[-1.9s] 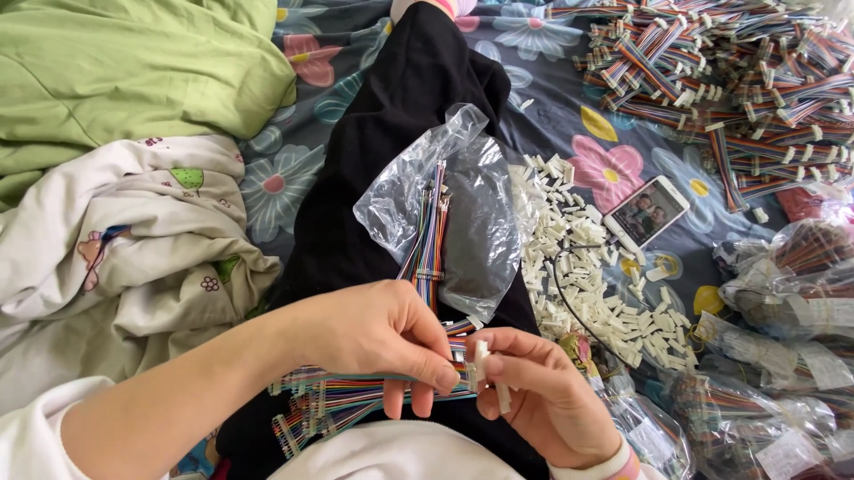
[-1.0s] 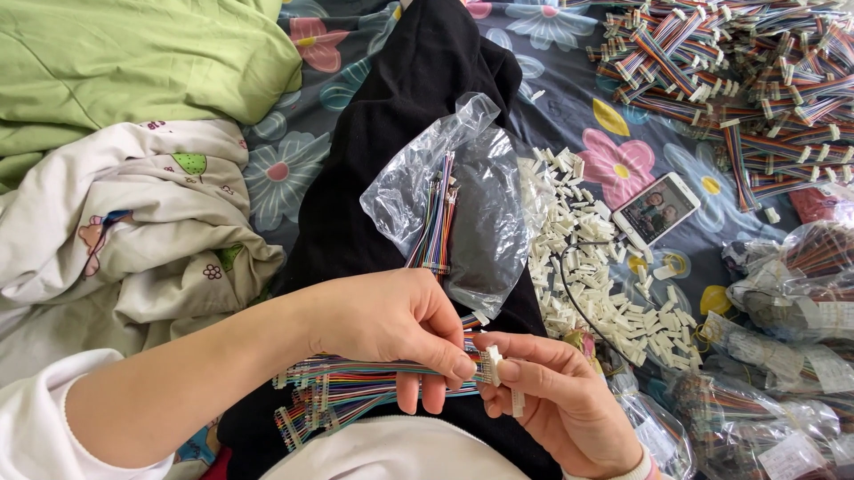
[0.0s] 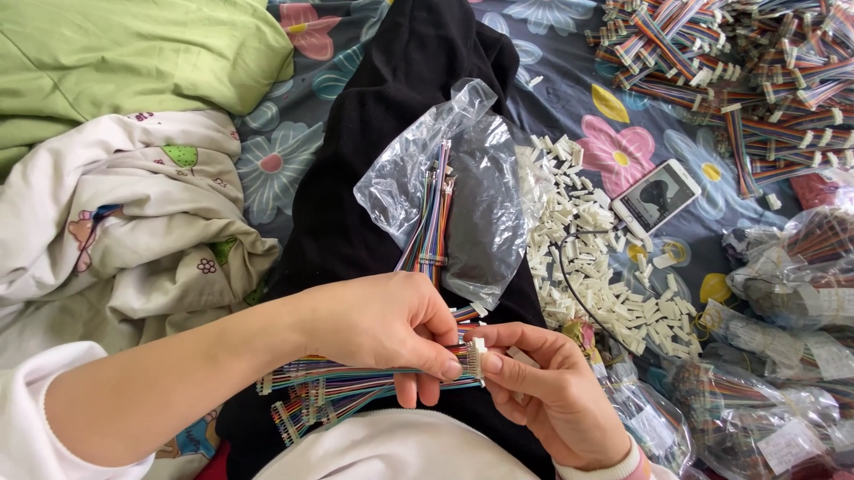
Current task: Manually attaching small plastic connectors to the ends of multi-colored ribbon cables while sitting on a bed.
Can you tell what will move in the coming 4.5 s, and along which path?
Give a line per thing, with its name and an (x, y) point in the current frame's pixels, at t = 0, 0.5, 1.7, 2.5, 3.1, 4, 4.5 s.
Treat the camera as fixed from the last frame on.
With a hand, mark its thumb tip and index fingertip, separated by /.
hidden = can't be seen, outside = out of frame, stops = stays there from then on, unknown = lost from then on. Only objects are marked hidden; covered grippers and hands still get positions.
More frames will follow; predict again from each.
rainbow ribbon cable: (374, 372) (374, 377) (381, 377) (390, 369) (397, 378) stops
rainbow ribbon cable: hidden hidden hidden hidden (447, 238) (483, 253) (481, 226)
small white plastic connector: (478, 359) (477, 355) (473, 352) (479, 359) (483, 376) hidden hidden
left hand: (458, 375)/(438, 387) (456, 373)/(433, 387) (458, 360)/(427, 382) (432, 281)/(417, 289) (461, 256)/(462, 224) (466, 279)/(492, 296) (491, 312)/(512, 303)
right hand: (485, 359)/(468, 335) (479, 359)/(471, 344) (473, 354)/(466, 347) (481, 355)/(474, 348) (483, 258)/(459, 272) (461, 338)/(483, 359) (474, 315)/(473, 366)

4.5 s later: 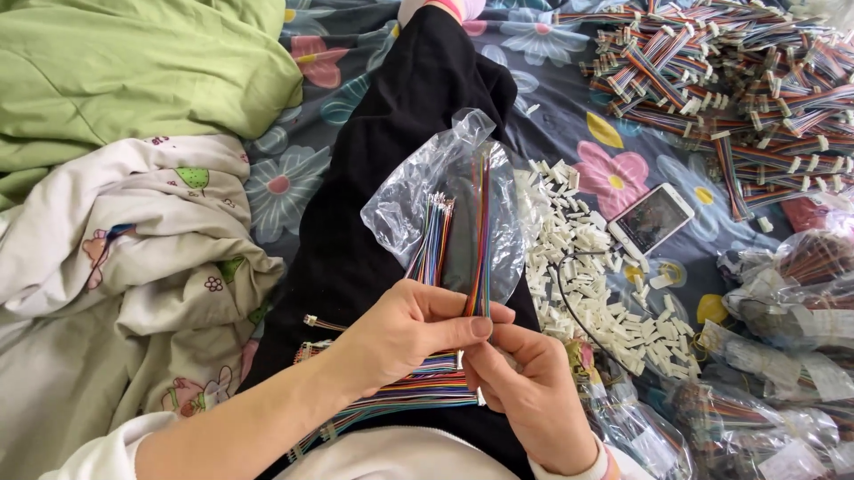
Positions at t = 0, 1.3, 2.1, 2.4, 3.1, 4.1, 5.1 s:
rainbow ribbon cable: (480, 247) (429, 387) (433, 387) (432, 385) (410, 394) (397, 390) (373, 392)
small white plastic connector: hidden hidden hidden hidden (506, 351) (492, 362) (480, 378)
left hand: (490, 329)/(510, 320) (510, 354)/(518, 368) (508, 343)/(518, 350) (514, 345)/(515, 364) (485, 373)/(487, 395) (485, 380)/(482, 398) (462, 397)/(444, 413)
right hand: (474, 331)/(474, 382) (542, 317)/(496, 309) (530, 317)/(511, 316) (518, 319)/(497, 322) (488, 350)/(474, 315) (500, 347)/(481, 338) (485, 382)/(477, 373)

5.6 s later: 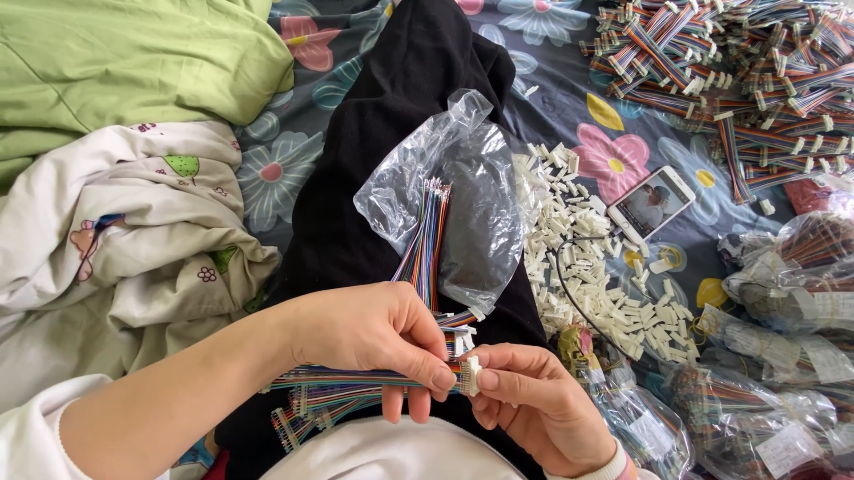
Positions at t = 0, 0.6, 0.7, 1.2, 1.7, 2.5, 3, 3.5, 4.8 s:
rainbow ribbon cable: (363, 379) (362, 376) (365, 376) (369, 382) (367, 389) (376, 351) (395, 383) (379, 385) (379, 385)
small white plastic connector: (472, 375) (471, 375) (469, 374) (465, 370) (461, 368) (471, 352) (490, 376) (487, 381) hidden
left hand: (451, 386)/(439, 404) (453, 383)/(436, 398) (452, 388)/(428, 400) (448, 383)/(428, 394) (441, 375)/(417, 400) (449, 354)/(417, 365) (394, 262)/(375, 279) (416, 278)/(403, 282) (414, 199)/(443, 196)
right hand: (479, 377)/(467, 366) (475, 380)/(466, 365) (476, 376)/(465, 361) (468, 374)/(461, 363) (460, 375)/(455, 363) (472, 356)/(465, 346) (493, 368)/(485, 370) (493, 320)/(472, 328) (426, 356)/(449, 389)

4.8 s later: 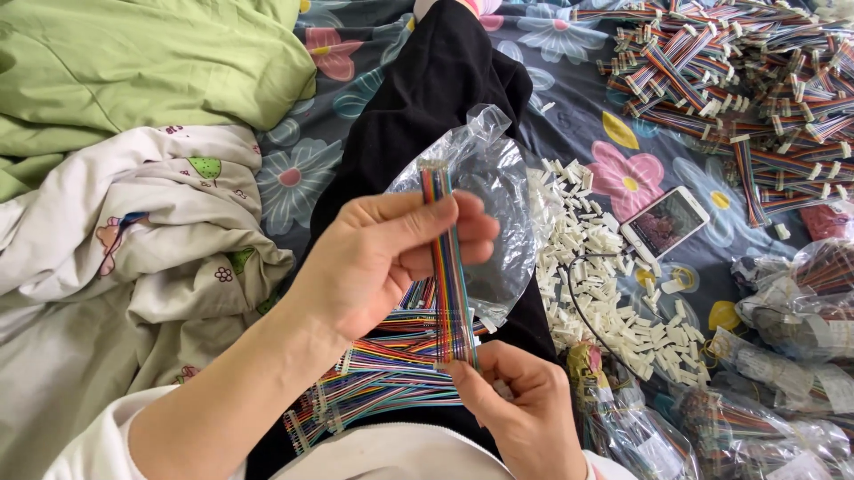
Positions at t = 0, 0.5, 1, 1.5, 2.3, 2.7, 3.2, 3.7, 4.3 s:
rainbow ribbon cable: (448, 267) (451, 380) (446, 385) (429, 366) (416, 399) (404, 389) (397, 385) (390, 383) (391, 392)
small white plastic connector: hidden hidden hidden (529, 347) (516, 396) (512, 379) (505, 378) (496, 378) (493, 375)
left hand: (451, 210)/(477, 208) (520, 356)/(534, 359) (519, 355)/(516, 375) (509, 333)/(511, 350) (500, 403)/(509, 412) (490, 392)/(476, 411) (485, 390)/(469, 406) (476, 395)/(462, 407) (471, 384)/(454, 399)
right hand: (448, 363)/(470, 397) (554, 314)/(554, 379) (550, 321)/(508, 321) (563, 313)/(518, 282) (508, 384)/(487, 374) (519, 386)/(503, 376) (513, 376)/(496, 369) (501, 382)/(490, 373) (490, 383)/(485, 375)

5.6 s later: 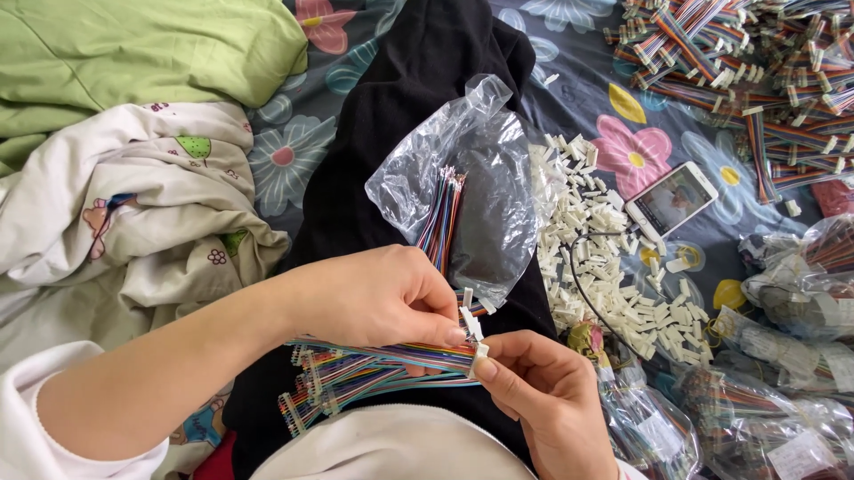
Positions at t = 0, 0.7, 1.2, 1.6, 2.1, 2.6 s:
rainbow ribbon cable: (390, 353) (389, 359) (388, 349) (388, 337) (387, 342) (369, 369)
small white plastic connector: (479, 359) (485, 355) (483, 357) (482, 349) (484, 345) (456, 367)
left hand: (464, 342)/(424, 358) (461, 352)/(403, 360) (467, 360)/(422, 363) (465, 349)/(432, 358) (463, 351)/(433, 351) (442, 307)/(417, 313)
right hand: (478, 365)/(473, 355) (484, 361)/(482, 355) (482, 361)/(480, 359) (481, 352)/(479, 351) (487, 347)/(482, 349) (522, 381)/(528, 389)

